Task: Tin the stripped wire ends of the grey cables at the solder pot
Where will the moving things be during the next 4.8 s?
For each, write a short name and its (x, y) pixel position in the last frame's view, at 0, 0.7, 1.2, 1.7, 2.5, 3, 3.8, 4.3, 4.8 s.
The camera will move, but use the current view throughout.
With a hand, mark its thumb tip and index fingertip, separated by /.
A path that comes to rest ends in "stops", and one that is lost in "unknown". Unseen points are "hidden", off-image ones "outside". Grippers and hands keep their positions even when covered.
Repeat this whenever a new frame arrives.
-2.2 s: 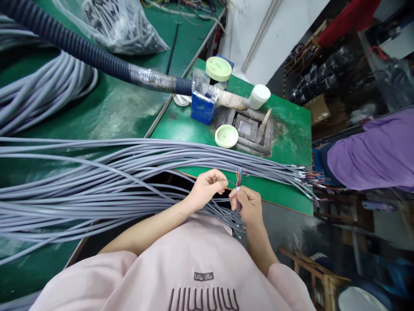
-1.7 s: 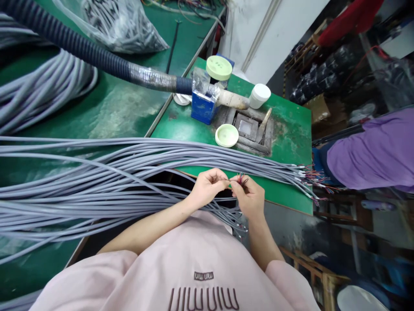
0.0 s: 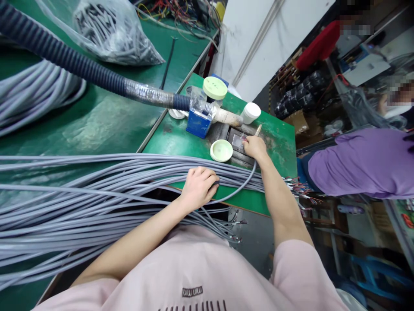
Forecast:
grey cable with stripped wire ends: (255, 164) (231, 202) (229, 212) (229, 218) stops
left hand: (218, 184)/(219, 181) (231, 192)/(231, 193) (236, 205)/(227, 207) (234, 210)/(225, 212) (234, 212)/(225, 213) (233, 214)/(225, 215) (233, 213)/(222, 215) (234, 209)/(222, 211) (234, 208)/(222, 211)
right hand: (244, 141)/(245, 144) (226, 182)/(215, 175) (223, 190)/(217, 188) (221, 196)/(223, 197) (219, 197)/(221, 198) (221, 201)/(222, 201) (223, 200)/(222, 199) (231, 195)/(227, 195) (228, 195)/(227, 196)

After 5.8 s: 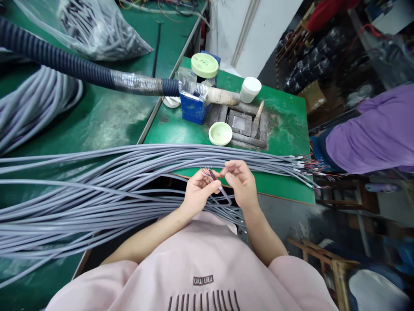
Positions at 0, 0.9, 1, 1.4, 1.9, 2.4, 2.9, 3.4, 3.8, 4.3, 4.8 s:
grey cable with stripped wire ends: (223, 192) (223, 191) (223, 190) (226, 191) (229, 185) (258, 194) (241, 219) hidden hidden hidden hidden
grey cable with stripped wire ends: hidden hidden hidden hidden hidden hidden hidden (250, 165) (278, 188) (329, 197) (247, 196)
left hand: (221, 182)/(217, 177) (214, 171)/(215, 175) (216, 173)/(213, 176) (223, 178)/(216, 180) (225, 175)/(218, 181) (225, 179)/(224, 181) (215, 164)/(214, 158) (226, 171)/(224, 168) (227, 197)/(229, 197) (225, 193)/(227, 191) (238, 189)/(237, 187)
right hand: (224, 176)/(225, 168) (222, 191)/(211, 181) (222, 191)/(212, 181) (218, 191)/(221, 176) (225, 183)/(220, 172) (263, 190)/(255, 193) (243, 217)/(240, 222) (244, 173)/(234, 167) (306, 178)/(300, 173) (364, 195)/(365, 183) (240, 194)/(236, 191)

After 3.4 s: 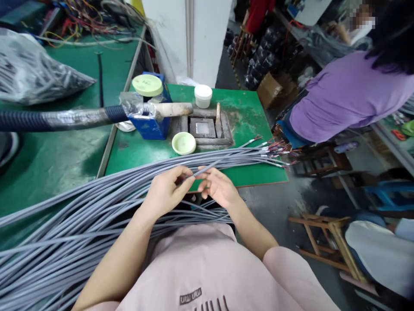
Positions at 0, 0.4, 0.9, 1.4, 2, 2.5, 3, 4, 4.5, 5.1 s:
grey cable with stripped wire ends: (213, 165) (241, 179) (281, 173) (218, 194) (210, 200) (211, 196) (211, 191) (219, 160) (218, 155) (232, 142)
left hand: (192, 178)/(191, 176) (194, 203)/(197, 202) (198, 199)/(201, 197) (204, 191)/(207, 189) (194, 181)/(191, 182) (194, 180)/(193, 183) (201, 184)/(199, 187) (182, 178)/(180, 169) (182, 178)/(182, 169) (185, 181)/(182, 169)
right hand: (208, 175)/(200, 171) (264, 161)/(258, 159) (307, 162)/(306, 152) (211, 195)/(208, 193) (206, 196)/(202, 197) (207, 193)/(202, 190) (203, 187)/(198, 187) (189, 140)/(195, 146) (184, 141)/(189, 144) (203, 122)/(206, 122)

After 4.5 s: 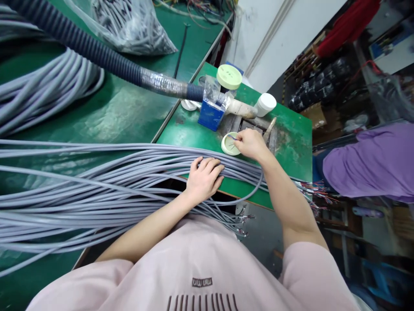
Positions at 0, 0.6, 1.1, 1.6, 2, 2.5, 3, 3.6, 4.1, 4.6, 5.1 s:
grey cable with stripped wire ends: (261, 169) (280, 163) (273, 161) (274, 160) (272, 160) (277, 167) (249, 204) (249, 195) (238, 213) (238, 217) (233, 209)
left hand: (222, 176)/(225, 167) (223, 180)/(224, 167) (223, 179)/(225, 167) (223, 179)/(225, 167) (223, 179)/(225, 167) (223, 179)/(225, 167) (242, 189)/(240, 184) (243, 190)/(240, 178) (244, 203)/(243, 205) (241, 208)/(242, 212) (239, 201)/(234, 200)
right hand: (235, 142)/(237, 146) (261, 131)/(261, 132) (257, 132)/(258, 133) (257, 131)/(258, 132) (256, 133)/(257, 133) (259, 142)/(263, 149) (241, 182)/(243, 191) (244, 193)/(246, 170) (250, 193)/(242, 187) (246, 193)/(245, 193) (247, 180)/(246, 184)

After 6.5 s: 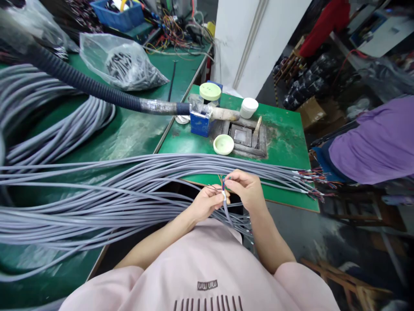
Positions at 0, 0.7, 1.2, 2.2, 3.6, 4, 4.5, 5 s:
grey cable with stripped wire ends: (225, 205) (221, 206) (218, 205) (222, 206) (220, 191) (238, 178) (250, 143) (243, 144)
left hand: (225, 195)/(226, 196) (220, 193)/(221, 196) (216, 190)/(214, 199) (222, 197)/(223, 198) (217, 175)/(218, 178) (214, 176)/(217, 174) (218, 187)/(222, 181) (219, 189)/(221, 184)
right hand: (225, 181)/(225, 184) (222, 181)/(220, 184) (219, 180)/(218, 183) (229, 165)/(228, 168) (224, 193)/(213, 192) (229, 174)/(222, 167) (232, 133)/(230, 133) (225, 133)/(224, 136)

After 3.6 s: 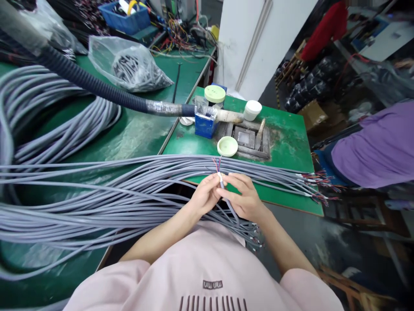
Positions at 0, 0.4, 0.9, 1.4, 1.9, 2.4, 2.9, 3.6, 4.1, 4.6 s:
grey cable with stripped wire ends: (225, 194) (244, 180) (255, 145) (247, 146) (240, 151) (269, 132) (264, 133) (269, 151) (245, 196) (247, 206)
left hand: (222, 177)/(223, 180) (219, 178)/(221, 175) (222, 189)/(226, 183) (223, 191)/(225, 186) (223, 191)/(223, 184) (220, 180)/(222, 178) (219, 178)/(222, 176) (223, 178)/(227, 174) (237, 186)/(241, 184) (238, 193)/(239, 200)
right hand: (229, 195)/(217, 194) (234, 176)/(227, 169) (237, 135)/(234, 136) (229, 135)/(228, 138) (225, 138)/(226, 140) (253, 120)/(252, 123) (254, 121)/(252, 124) (257, 147)/(252, 144) (245, 203)/(244, 196) (246, 212)/(243, 206)

